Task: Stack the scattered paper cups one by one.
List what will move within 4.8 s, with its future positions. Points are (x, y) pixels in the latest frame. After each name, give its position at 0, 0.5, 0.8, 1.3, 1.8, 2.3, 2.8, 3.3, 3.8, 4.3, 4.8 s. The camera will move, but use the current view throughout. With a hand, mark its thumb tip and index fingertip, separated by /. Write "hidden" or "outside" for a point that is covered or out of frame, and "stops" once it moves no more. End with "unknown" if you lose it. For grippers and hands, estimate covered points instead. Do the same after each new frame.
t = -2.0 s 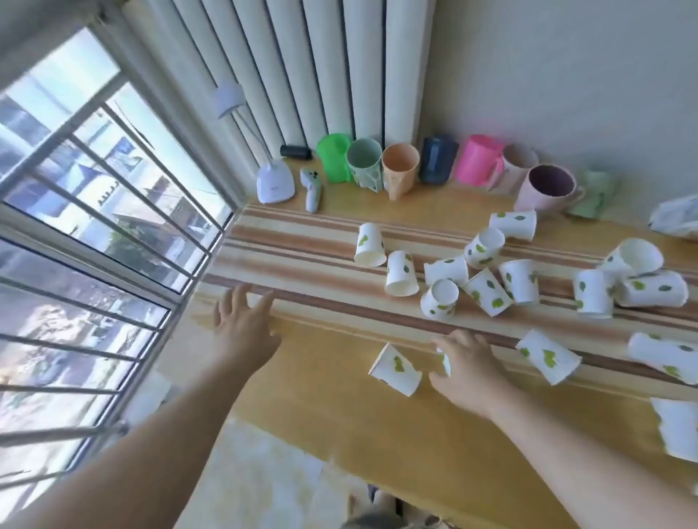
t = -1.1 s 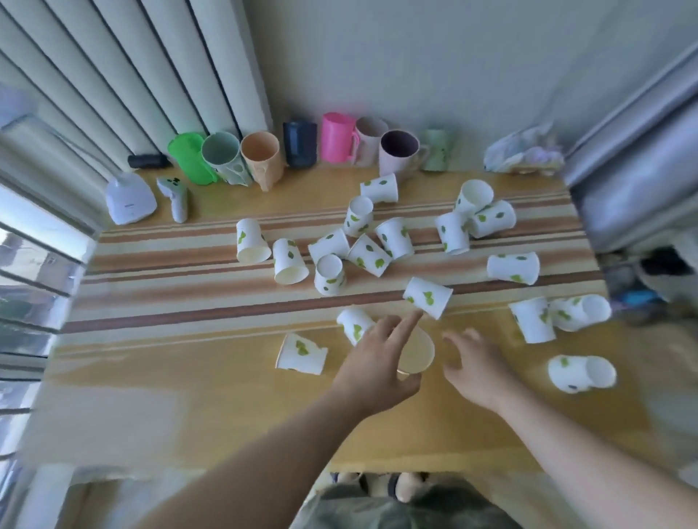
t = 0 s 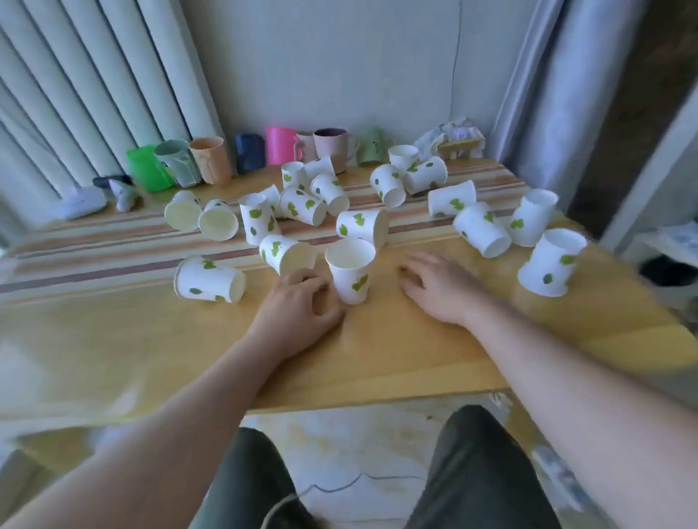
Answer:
white paper cup with green leaves: (350, 269) (350, 269) (360, 256) (366, 250) (365, 255) (363, 262) (362, 262) (361, 259) (363, 264) (306, 255) (303, 248)
white paper cup with green leaves: (552, 263) (552, 263) (548, 265) (458, 265) (380, 201) (366, 236) (362, 239) (361, 238) hidden hidden hidden
white paper cup with green leaves: (287, 255) (287, 255) (287, 255) (287, 255) (287, 255) (287, 255) (288, 264) (334, 193) (351, 229) (302, 233) (297, 232)
white paper cup with green leaves: (209, 281) (209, 281) (209, 281) (209, 281) (209, 281) (209, 281) (209, 281) (209, 281) (209, 281) (212, 279) (239, 201)
left hand: (341, 307)/(329, 281) (358, 303)/(319, 276) (381, 278)/(347, 240) (384, 270)/(353, 239) (384, 269)/(361, 240) (383, 270)/(351, 242) (262, 264)/(307, 232) (355, 200)/(319, 170) (356, 256)/(318, 195) (205, 247)/(197, 260) (252, 194)/(203, 180)
right hand: (401, 277)/(397, 262) (484, 283)/(476, 265) (537, 273)/(539, 234) (456, 290)/(454, 252) (365, 227)/(372, 191) (362, 267)/(356, 221) (363, 280)/(356, 240) (359, 280)/(356, 240) (355, 277)/(355, 239) (300, 275)/(302, 235) (295, 268)/(299, 226)

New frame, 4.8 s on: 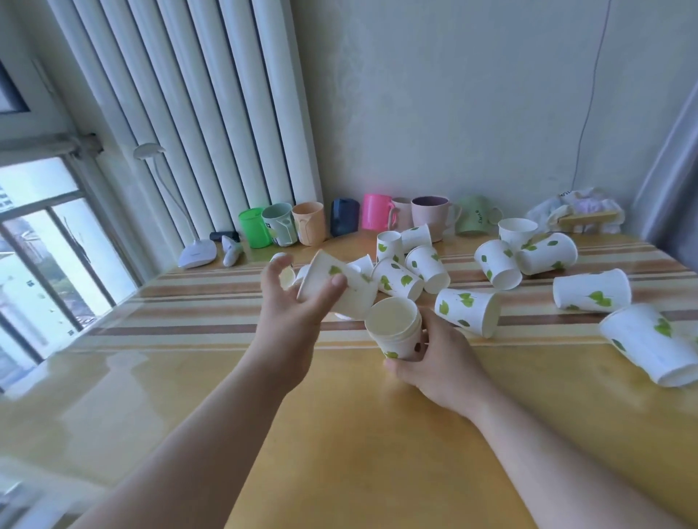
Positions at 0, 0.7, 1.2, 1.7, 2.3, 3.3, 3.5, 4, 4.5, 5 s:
white paper cup with green leaves: (337, 286) (403, 292) (408, 301) (406, 305) hidden hidden hidden hidden hidden hidden
white paper cup with green leaves: (351, 291) (351, 291) (348, 294) (339, 329) (386, 281) (399, 300) (399, 301) hidden hidden hidden
white paper cup with green leaves: (309, 287) (309, 287) (309, 287) (309, 287) (309, 287) (308, 286) (335, 280) (389, 286) (397, 294) (398, 295)
white paper cup with green leaves: (284, 273) (284, 273) (284, 273) (284, 273) (284, 273) (284, 273) (284, 273) (284, 273) (284, 266) (308, 289)
left hand: (353, 282)/(304, 259) (347, 278)/(345, 265) (354, 299)/(334, 275) (344, 348)/(337, 315) (408, 307)/(381, 275) (319, 292)/(305, 270) (319, 280)/(319, 269) (378, 276)/(375, 251) (307, 277)/(280, 248) (322, 294)/(295, 277)
right hand: (385, 363)/(395, 314) (392, 353)/(407, 323) (393, 352)/(410, 322) (392, 355)/(406, 320) (393, 353)/(402, 313) (393, 352)/(406, 322) (391, 352)/(406, 322) (392, 354)/(402, 315) (386, 349)/(404, 324) (387, 348)/(404, 320)

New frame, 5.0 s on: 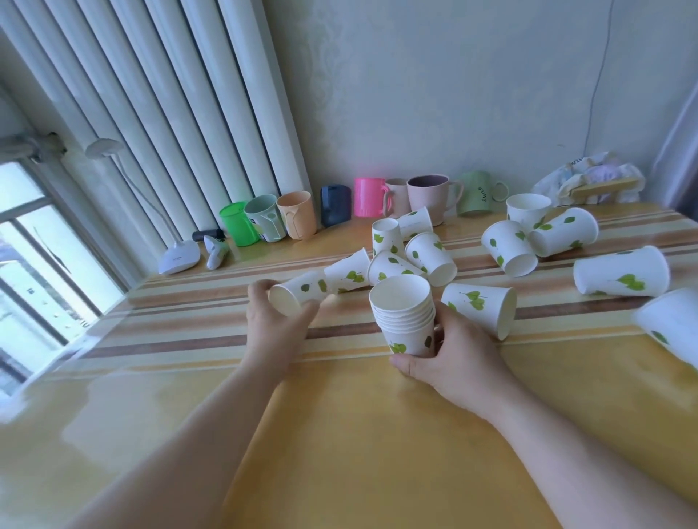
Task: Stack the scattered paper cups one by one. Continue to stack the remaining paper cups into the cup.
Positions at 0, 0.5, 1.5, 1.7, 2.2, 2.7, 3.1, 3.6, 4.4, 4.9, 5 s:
white paper cup with green leaves: (409, 339) (410, 345) (395, 326) (395, 323) (398, 327) (363, 308) (362, 306) (370, 310) (381, 312) stops
white paper cup with green leaves: (298, 293) (380, 281) (413, 293) (412, 290) hidden hidden hidden hidden hidden hidden hidden
white paper cup with green leaves: (480, 308) (480, 308) (488, 290) (501, 265) (430, 284) (369, 265) (367, 262) (381, 267) hidden hidden hidden
white paper cup with green leaves: (393, 268) (393, 268) (393, 268) (393, 268) (393, 268) (401, 282) (408, 294) (484, 254) (423, 264) stops
white paper cup with green leaves: (431, 259) (431, 259) (431, 259) (431, 259) (431, 259) (431, 259) (431, 259) (431, 259) (431, 259) (430, 253) (446, 252)
left hand: (314, 299)/(282, 281) (399, 301)/(378, 240) (418, 342)/(400, 299) (415, 341)/(398, 297) (412, 350)/(396, 290) (383, 324)/(365, 302) (390, 314)/(365, 299) (387, 325)/(369, 295) (394, 327)/(375, 278) stops
right hand: (392, 359)/(409, 325) (393, 365)/(402, 318) (472, 313)/(503, 269) (513, 267)/(526, 257) (442, 280)/(454, 244) (396, 292)/(403, 265) (386, 310)/(397, 280) (447, 277)/(459, 256) (455, 290)/(451, 257) (419, 276)/(428, 266) (430, 274)/(443, 258)

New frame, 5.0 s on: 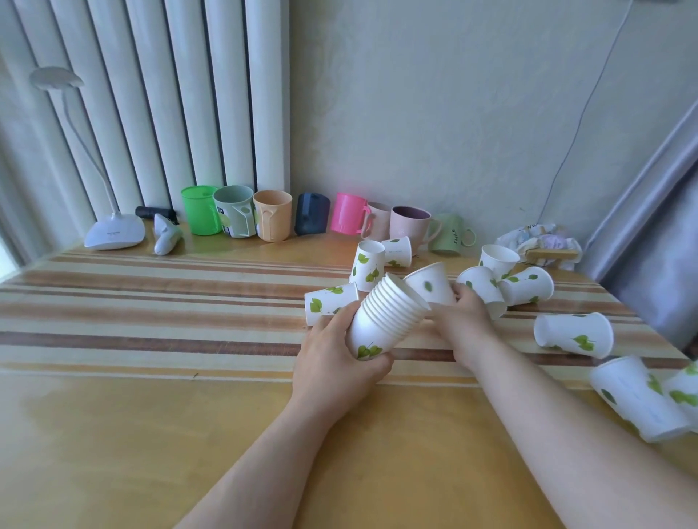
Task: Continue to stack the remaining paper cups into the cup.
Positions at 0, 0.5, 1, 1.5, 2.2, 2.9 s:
white paper cup with green leaves: (371, 337) (370, 340) (381, 345) (438, 357) (442, 351) (444, 348)
white paper cup with green leaves: (430, 286) (441, 275) (404, 288) (461, 299) (460, 294) hidden
white paper cup with green leaves: (330, 302) (330, 302) (330, 302) (330, 302) (381, 255) (461, 288)
left hand: (387, 355)/(372, 305) (389, 358)/(373, 302) (406, 363)/(389, 325) (340, 327)/(328, 317) (393, 263)/(356, 236) (415, 242)/(402, 260)
right hand: (417, 305)/(428, 291) (417, 306)/(406, 277) (377, 352)/(380, 313) (427, 358)/(442, 329) (427, 358)/(443, 325) (428, 357)/(445, 321)

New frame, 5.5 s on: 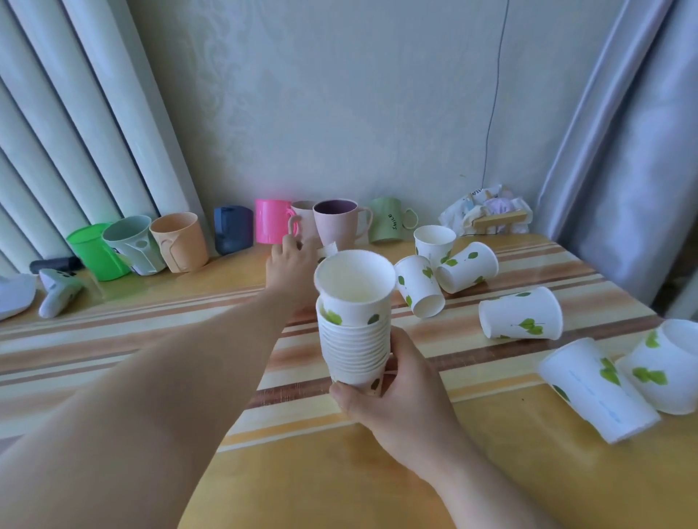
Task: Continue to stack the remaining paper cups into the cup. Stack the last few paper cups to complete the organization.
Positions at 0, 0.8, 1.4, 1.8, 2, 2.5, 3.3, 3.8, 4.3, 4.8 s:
white paper cup with green leaves: (358, 376) (359, 384) (357, 378) (357, 375) (359, 381) (326, 388) (302, 387) (305, 387) (310, 395) (318, 393)
white paper cup with green leaves: (326, 252) (236, 358) (237, 334) (331, 249) (330, 274) (323, 302) (315, 295) (325, 295) (372, 311) hidden
white paper cup with green leaves: (419, 286) (419, 286) (419, 286) (419, 286) (419, 286) (419, 286) (411, 279) (404, 289) (458, 323) (414, 308)
left hand: (318, 264)/(307, 249) (261, 397)/(237, 351) (273, 370)/(251, 349) (370, 309)/(359, 265) (372, 327)/(347, 283) (350, 408)/(327, 363) (329, 401)/(298, 381) (329, 403)/(302, 374) (336, 423)/(318, 364) (338, 424)/(324, 342)
right hand: (337, 391)/(356, 350) (335, 392)/(358, 351) (335, 394)/(358, 343) (337, 393)/(356, 341) (338, 391)/(359, 342) (326, 425)/(326, 367) (409, 290)/(423, 269) (401, 313)/(433, 276) (427, 340)/(446, 314) (381, 356)/(374, 301)

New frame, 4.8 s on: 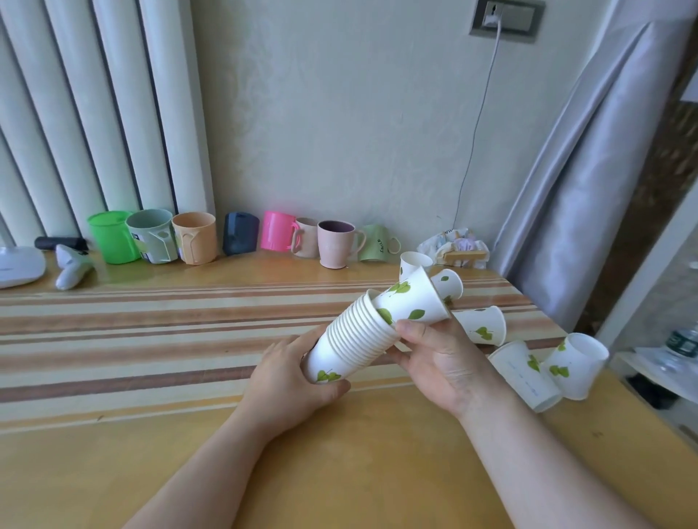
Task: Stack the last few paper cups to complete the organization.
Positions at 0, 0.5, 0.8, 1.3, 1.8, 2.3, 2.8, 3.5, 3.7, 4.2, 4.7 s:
white paper cup with green leaves: (329, 363) (336, 370) (364, 392) (358, 383) (355, 384) (355, 384) (337, 364) (339, 365) (343, 364) (344, 366) (331, 356)
white paper cup with green leaves: (410, 302) (395, 313) (438, 341) (413, 320) hidden hidden hidden hidden hidden hidden hidden
white paper cup with green leaves: (526, 376) (519, 373) (515, 371) (506, 370) (453, 304) (440, 312) (380, 291) (388, 296) (400, 303) hidden hidden
white paper cup with green leaves: (481, 326) (481, 326) (481, 326) (481, 326) (481, 326) (481, 326) (476, 326) (434, 328) (459, 287) (419, 292) (371, 278)
left hand: (345, 385)/(335, 326) (355, 391)/(343, 335) (383, 419)/(374, 351) (376, 411)/(369, 357) (377, 411)/(368, 350) (379, 411)/(368, 351) (360, 381)/(341, 346) (363, 381)/(347, 341) (363, 384)/(350, 346) (365, 386)/(352, 343) (353, 371)/(335, 340)
right hand: (388, 329)/(381, 296) (461, 362)/(464, 327) (498, 392)/(526, 354) (495, 389)/(503, 361) (428, 335)/(431, 287) (419, 347)/(427, 311) (479, 324)/(503, 303) (421, 328)/(458, 286) (458, 289)/(461, 274) (414, 314)/(423, 281) (442, 298)/(458, 290)

